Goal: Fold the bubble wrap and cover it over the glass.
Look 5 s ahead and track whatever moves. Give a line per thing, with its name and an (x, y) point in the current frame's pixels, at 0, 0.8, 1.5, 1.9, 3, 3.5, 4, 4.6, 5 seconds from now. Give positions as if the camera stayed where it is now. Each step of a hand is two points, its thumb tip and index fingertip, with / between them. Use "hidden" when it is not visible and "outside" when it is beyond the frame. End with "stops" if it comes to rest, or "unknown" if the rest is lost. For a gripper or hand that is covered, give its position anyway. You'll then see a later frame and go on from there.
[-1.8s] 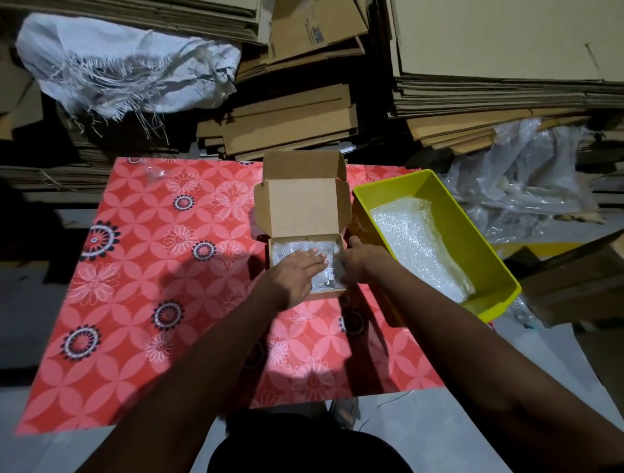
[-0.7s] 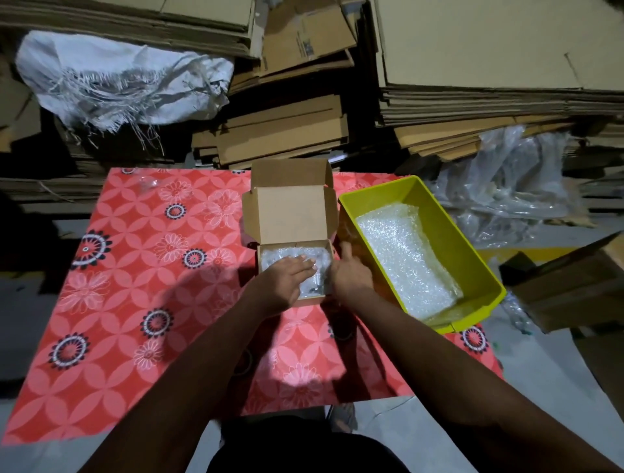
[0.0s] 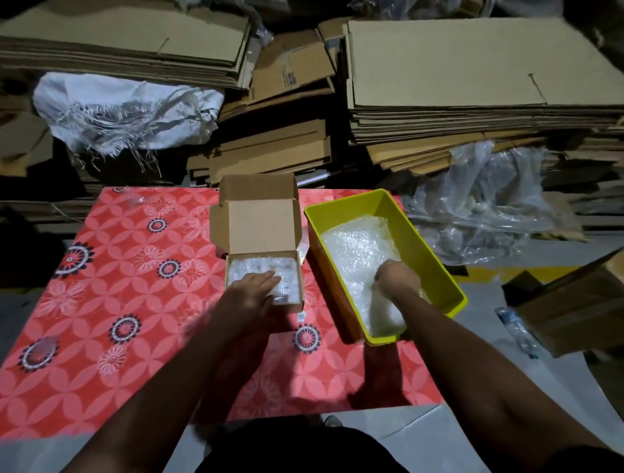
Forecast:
clear bubble wrap sheet: (367, 263) (341, 213) (323, 233) (336, 232) (262, 229) (235, 216) (222, 223) (239, 219) (243, 232)
left hand: (274, 294)/(278, 278) (311, 218)/(312, 204) (301, 212)/(286, 229) (297, 214)/(301, 213) (231, 198)/(244, 202) (197, 203)/(197, 191) (161, 183)/(177, 157) (206, 216)/(193, 194) (189, 237)/(198, 214)
right hand: (375, 285)/(380, 278) (361, 218)/(367, 223) (364, 233)/(371, 236) (374, 227)/(381, 219) (307, 200)/(296, 217) (270, 218)/(273, 210) (285, 214)/(270, 214) (295, 186)/(269, 216) (289, 228)/(279, 220)

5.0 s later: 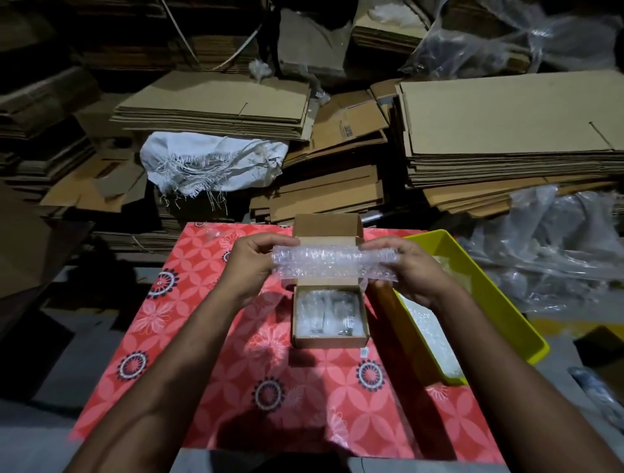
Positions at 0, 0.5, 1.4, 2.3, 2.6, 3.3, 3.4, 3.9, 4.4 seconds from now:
clear bubble wrap sheet: (333, 263) (333, 264) (338, 274) (331, 278) (331, 295) (329, 301) (328, 299) (304, 292) (296, 343)
left hand: (282, 266)/(296, 246) (295, 267)/(288, 249) (302, 283)/(297, 265) (330, 285)/(327, 276) (324, 286)/(327, 277) (320, 283)/(327, 279) (323, 293)/(323, 281) (299, 289)/(293, 276) (287, 341)/(286, 325)
right hand: (370, 262)/(363, 254) (358, 273)/(365, 253) (365, 276)/(373, 259) (338, 278)/(338, 261) (336, 280)/(337, 274) (343, 283)/(331, 277) (343, 283)/(331, 277) (337, 285)/(334, 276) (295, 349)/(303, 351)

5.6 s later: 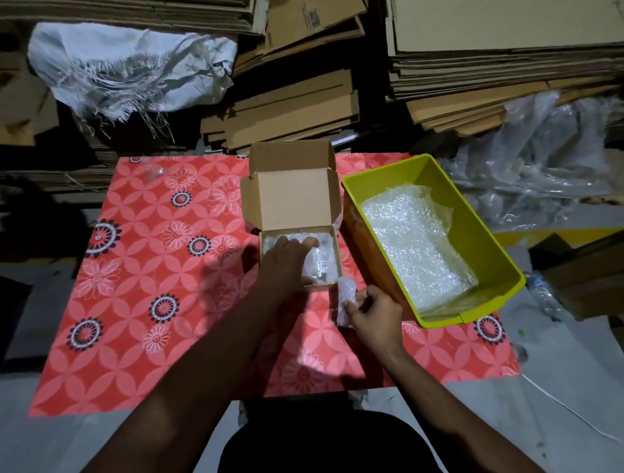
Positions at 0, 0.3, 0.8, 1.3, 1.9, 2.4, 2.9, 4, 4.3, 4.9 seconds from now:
clear bubble wrap sheet: (345, 299) (344, 295) (334, 282) (329, 274) (338, 274) (312, 267) (295, 257) (295, 248) (291, 260) (273, 240)
left hand: (315, 285)/(313, 246) (323, 285)/(332, 246) (281, 286)/(291, 250) (269, 263)/(292, 244) (296, 272)/(297, 245) (310, 265)/(309, 255) (273, 250)/(279, 255) (242, 249)/(250, 257) (243, 265)/(242, 264) (266, 255)/(264, 250)
right hand: (346, 303)/(357, 304) (345, 298)/(356, 298) (336, 284)/(346, 285) (330, 277)/(341, 278) (338, 278)/(349, 281) (312, 270)/(324, 263) (319, 247)/(320, 242) (353, 252)/(354, 242) (332, 252)/(346, 245) (286, 255)/(283, 238)

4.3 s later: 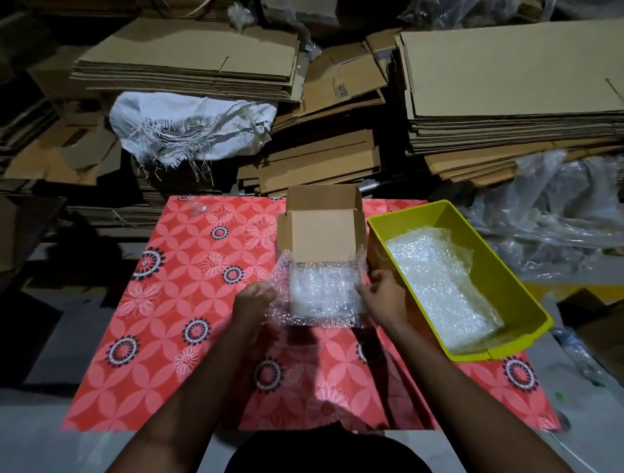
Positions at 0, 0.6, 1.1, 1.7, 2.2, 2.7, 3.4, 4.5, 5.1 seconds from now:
clear bubble wrap sheet: (320, 290) (306, 269) (320, 293) (320, 290) (328, 290) (324, 285) (325, 291) stops
left hand: (275, 292)/(274, 291) (298, 282)/(297, 277) (306, 288)/(307, 288) (308, 284)/(298, 283) (296, 292)/(279, 265) (300, 300)/(303, 289) (303, 313)/(299, 277) (303, 320)/(287, 281) (302, 322)/(285, 284)
right hand: (358, 284)/(371, 278) (318, 282)/(316, 267) (357, 277)/(360, 273) (323, 294)/(340, 284) (361, 277)/(359, 280) (346, 301)/(343, 291) (343, 298)/(354, 270) (364, 285)/(364, 271) (352, 305)/(356, 292)

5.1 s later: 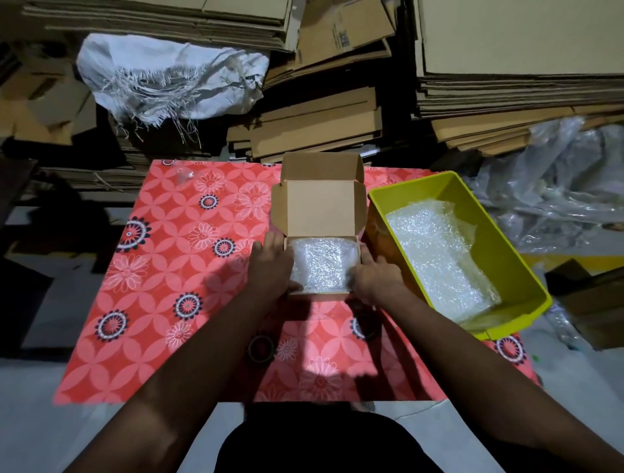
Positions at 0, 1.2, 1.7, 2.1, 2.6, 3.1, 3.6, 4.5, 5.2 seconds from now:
clear bubble wrap sheet: (439, 257) (439, 257) (439, 257) (439, 257) (432, 253) (440, 255) (379, 224) (290, 243) (317, 216)
left hand: (296, 297)/(279, 258) (298, 302)/(290, 258) (301, 300)/(295, 254) (306, 278)/(303, 243) (347, 265)/(344, 231) (377, 239)/(363, 220) (347, 198)/(357, 224) (264, 203)/(263, 210) (262, 211)/(267, 205)
right hand: (348, 281)/(352, 267) (334, 289)/(339, 242) (336, 289)/(337, 244) (364, 244)/(357, 227) (430, 262)/(424, 240) (423, 225)/(419, 217) (381, 219)/(394, 213) (340, 219)/(314, 233) (351, 209)/(345, 211)

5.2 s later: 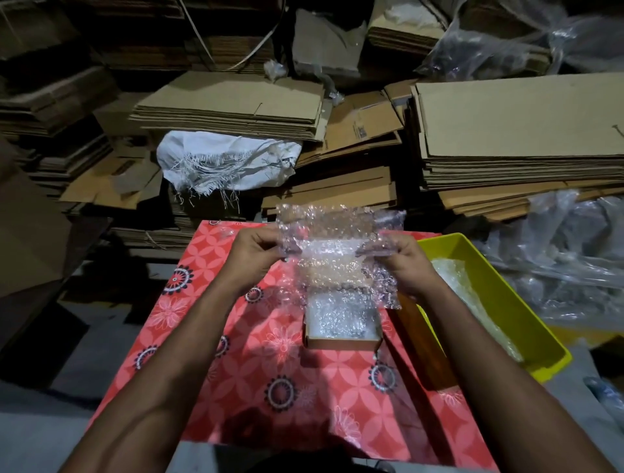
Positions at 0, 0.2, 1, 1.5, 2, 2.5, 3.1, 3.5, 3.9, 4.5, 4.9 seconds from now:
clear bubble wrap sheet: (337, 257) (343, 269) (345, 282) (344, 309) stops
left hand: (293, 254)/(298, 247) (288, 251)/(300, 248) (312, 284)/(309, 275) (320, 305)/(306, 290) (315, 333)/(318, 302) (311, 333)/(322, 291) (316, 331)/(313, 299) (310, 320)/(311, 314) (306, 332)/(305, 328) (310, 322)/(315, 315) (305, 314)/(311, 309)
right hand: (366, 254)/(360, 255) (377, 262)/(371, 264) (380, 287)/(388, 262) (373, 307)/(374, 295) (368, 328)/(370, 301) (371, 316)/(374, 306) (380, 311)/(376, 307) (375, 319)/(371, 313) (372, 322)/(376, 316) (375, 320)/(369, 311) (372, 319)/(374, 306)

